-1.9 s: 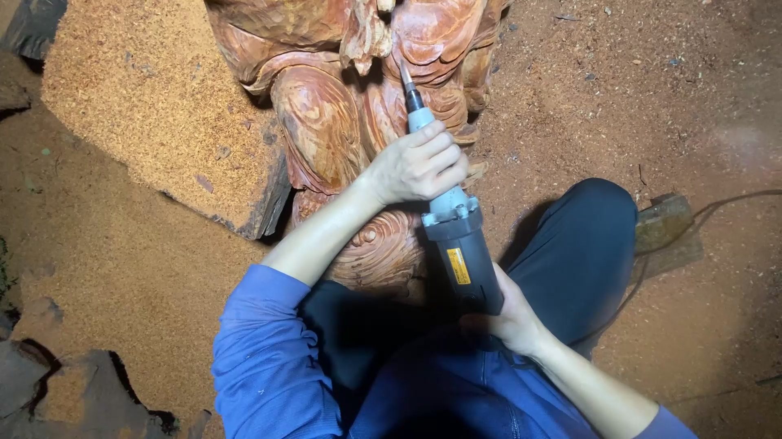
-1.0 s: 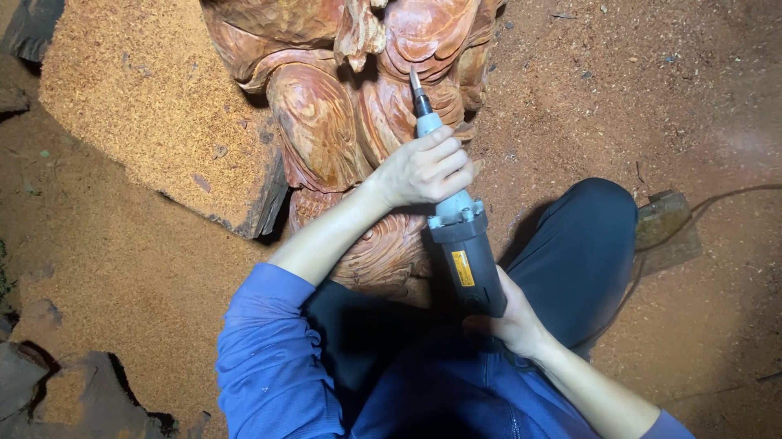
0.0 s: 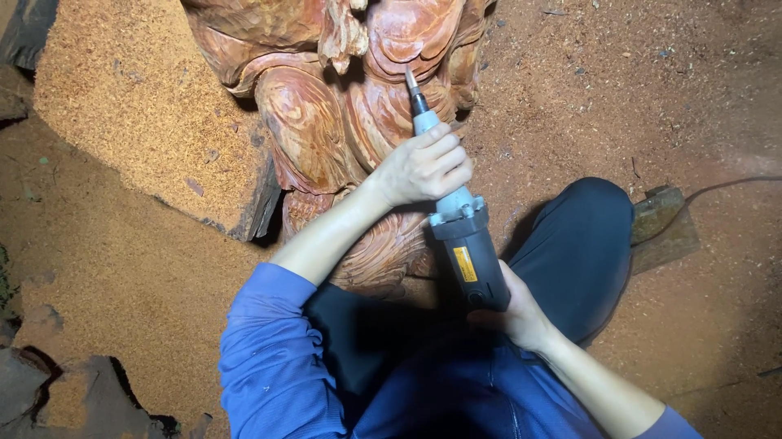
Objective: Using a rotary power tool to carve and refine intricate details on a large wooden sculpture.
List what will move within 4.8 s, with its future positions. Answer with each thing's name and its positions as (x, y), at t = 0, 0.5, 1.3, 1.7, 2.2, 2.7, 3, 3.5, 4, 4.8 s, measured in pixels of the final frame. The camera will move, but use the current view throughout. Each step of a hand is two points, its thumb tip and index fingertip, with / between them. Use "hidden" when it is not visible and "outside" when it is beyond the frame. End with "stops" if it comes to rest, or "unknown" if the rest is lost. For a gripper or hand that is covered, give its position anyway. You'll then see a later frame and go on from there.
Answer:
blue-grey rotary die grinder: (456, 213) (568, 172) (504, 166) (508, 167) (506, 170) (501, 171) (518, 178) (486, 203) (479, 196) (493, 178)
left hand: (472, 163)/(460, 165) (524, 112)/(550, 102) (491, 121)/(485, 140) (506, 122)/(495, 139) (506, 122)/(494, 139) (504, 126)/(491, 141) (519, 134)/(502, 152) (491, 158)/(476, 171) (491, 146)/(474, 159) (483, 126)/(471, 147)
right hand: (463, 315)/(471, 270) (655, 284)/(663, 199) (548, 244)/(551, 184) (541, 248)/(545, 192) (537, 251)/(542, 194) (531, 251)/(537, 196) (553, 256)/(552, 191) (502, 291)/(522, 221) (495, 289)/(514, 222) (537, 285)/(556, 195)

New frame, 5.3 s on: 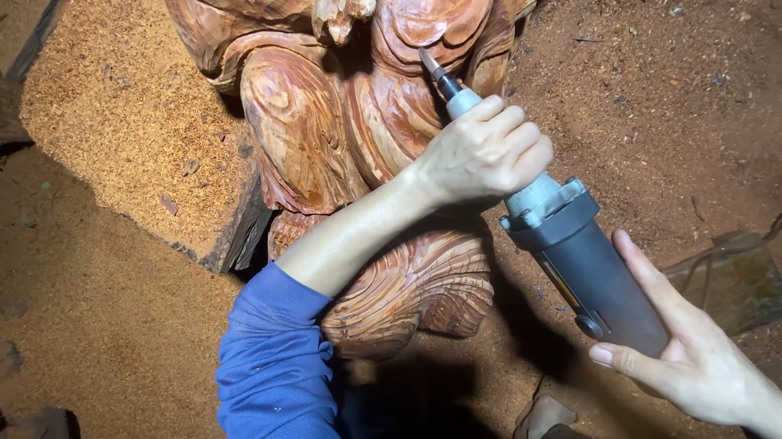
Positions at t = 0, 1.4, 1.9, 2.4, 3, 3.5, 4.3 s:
right hand: (599, 355)/(622, 236) (578, 354)/(607, 246) (573, 353)/(605, 248) (570, 353)/(602, 249) (566, 352)/(601, 250) (569, 351)/(601, 248) (576, 347)/(596, 252)

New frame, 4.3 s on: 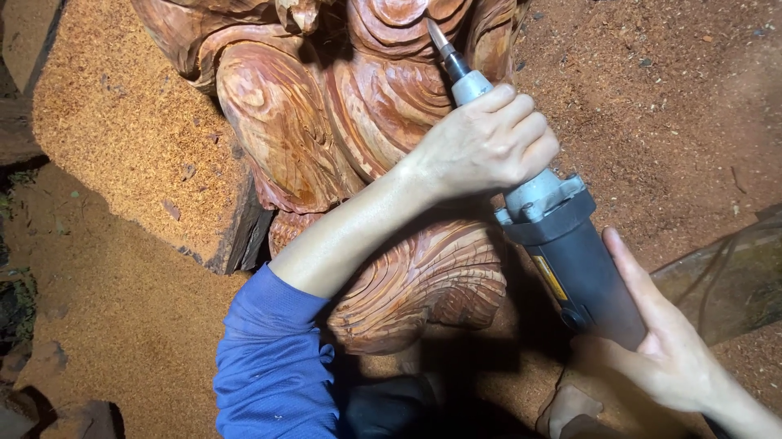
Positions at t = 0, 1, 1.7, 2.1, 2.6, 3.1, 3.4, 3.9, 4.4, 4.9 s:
blue-grey rotary die grinder: (540, 201) (541, 195) (539, 193) (542, 192) (547, 189) (553, 185) (553, 186) (550, 189) (547, 191) (545, 193)
left hand: (550, 127)/(528, 148) (547, 120)/(528, 143) (548, 119)/(528, 143) (549, 120)/(529, 141) (552, 113)/(531, 139) (556, 110)/(530, 137) (551, 109)/(531, 138) (557, 112)/(534, 136) (561, 113)/(533, 138) (550, 117)/(531, 143)
right hand: (593, 341)/(613, 237) (583, 325)/(603, 218) (581, 322)/(602, 218) (585, 319)/(606, 215) (596, 321)/(618, 212) (611, 319)/(628, 205) (608, 320)/(628, 207) (598, 324)/(623, 214) (584, 327)/(617, 219) (584, 323)/(609, 218)

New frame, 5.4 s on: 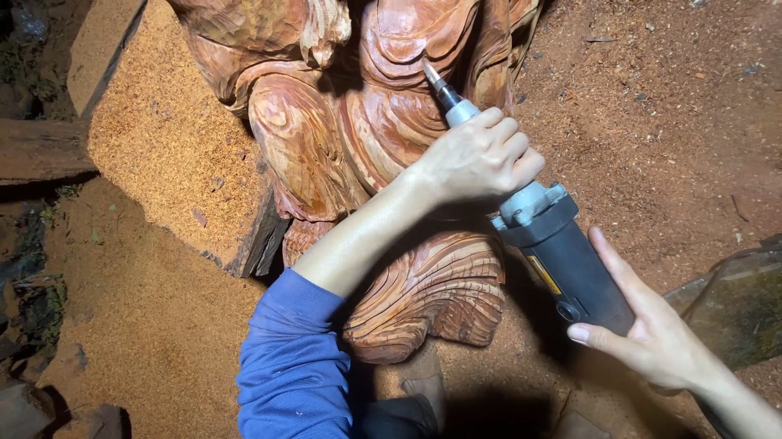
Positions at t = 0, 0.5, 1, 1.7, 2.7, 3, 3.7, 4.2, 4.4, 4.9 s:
left hand: (530, 143)/(513, 165) (527, 137)/(511, 161) (529, 141)/(512, 162) (527, 139)/(510, 161) (524, 144)/(506, 167) (527, 144)/(509, 166) (510, 129)/(498, 158) (520, 128)/(504, 156) (529, 133)/(513, 159) (520, 139)/(521, 144)
right hand: (575, 334)/(596, 232) (573, 329)/(593, 228) (573, 328)/(592, 230) (571, 328)/(592, 229) (581, 329)/(594, 228) (576, 329)/(592, 230) (609, 320)/(612, 205) (606, 321)/(615, 209) (597, 323)/(608, 219) (596, 312)/(601, 211)

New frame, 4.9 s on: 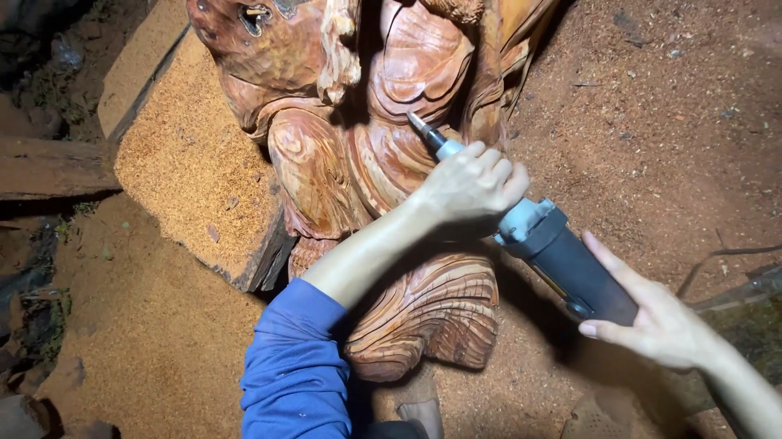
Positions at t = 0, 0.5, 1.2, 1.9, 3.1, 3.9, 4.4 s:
blue-grey rotary die grinder: (525, 223) (525, 229) (532, 228) (536, 216) (492, 163) (517, 170) (488, 150)
left hand: (510, 166)/(511, 171) (523, 176)/(513, 189) (532, 179)/(520, 189) (515, 163)/(509, 183) (448, 98)/(451, 132) (477, 122)/(469, 145) (436, 94)/(443, 123)
right hand: (585, 330)/(587, 234) (566, 336)/(580, 250) (572, 331)/(585, 248) (598, 308)/(598, 227) (643, 290)/(608, 185) (700, 293)/(650, 180) (657, 271)/(614, 158)

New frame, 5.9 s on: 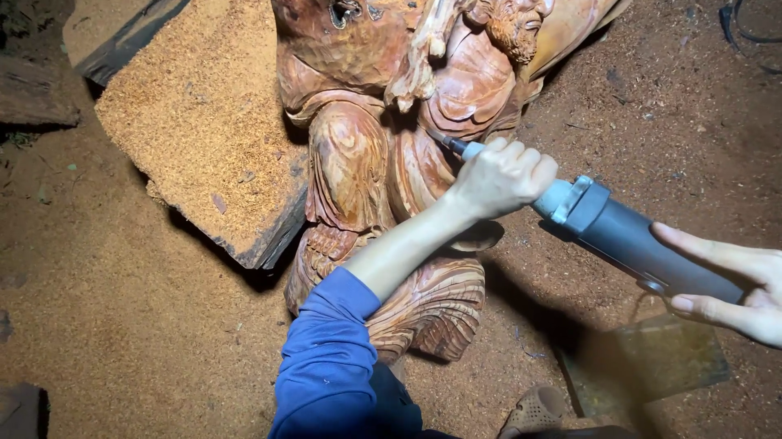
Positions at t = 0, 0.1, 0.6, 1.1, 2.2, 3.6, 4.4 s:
blue-grey rotary die grinder: (566, 202) (563, 198) (568, 207) (564, 208) (566, 248) (556, 238) (557, 238)
left hand: (537, 154)/(530, 176) (534, 148)/(528, 168) (536, 161)/(534, 181) (538, 162)/(534, 185) (551, 191)/(543, 208) (539, 186)/(529, 206) (549, 188)/(534, 207)
right hand: (680, 305)/(662, 225) (673, 303)/(659, 222) (677, 306)/(661, 229) (656, 296)/(642, 227) (378, 345)/(373, 283) (651, 359)/(670, 307) (646, 356)/(657, 297)

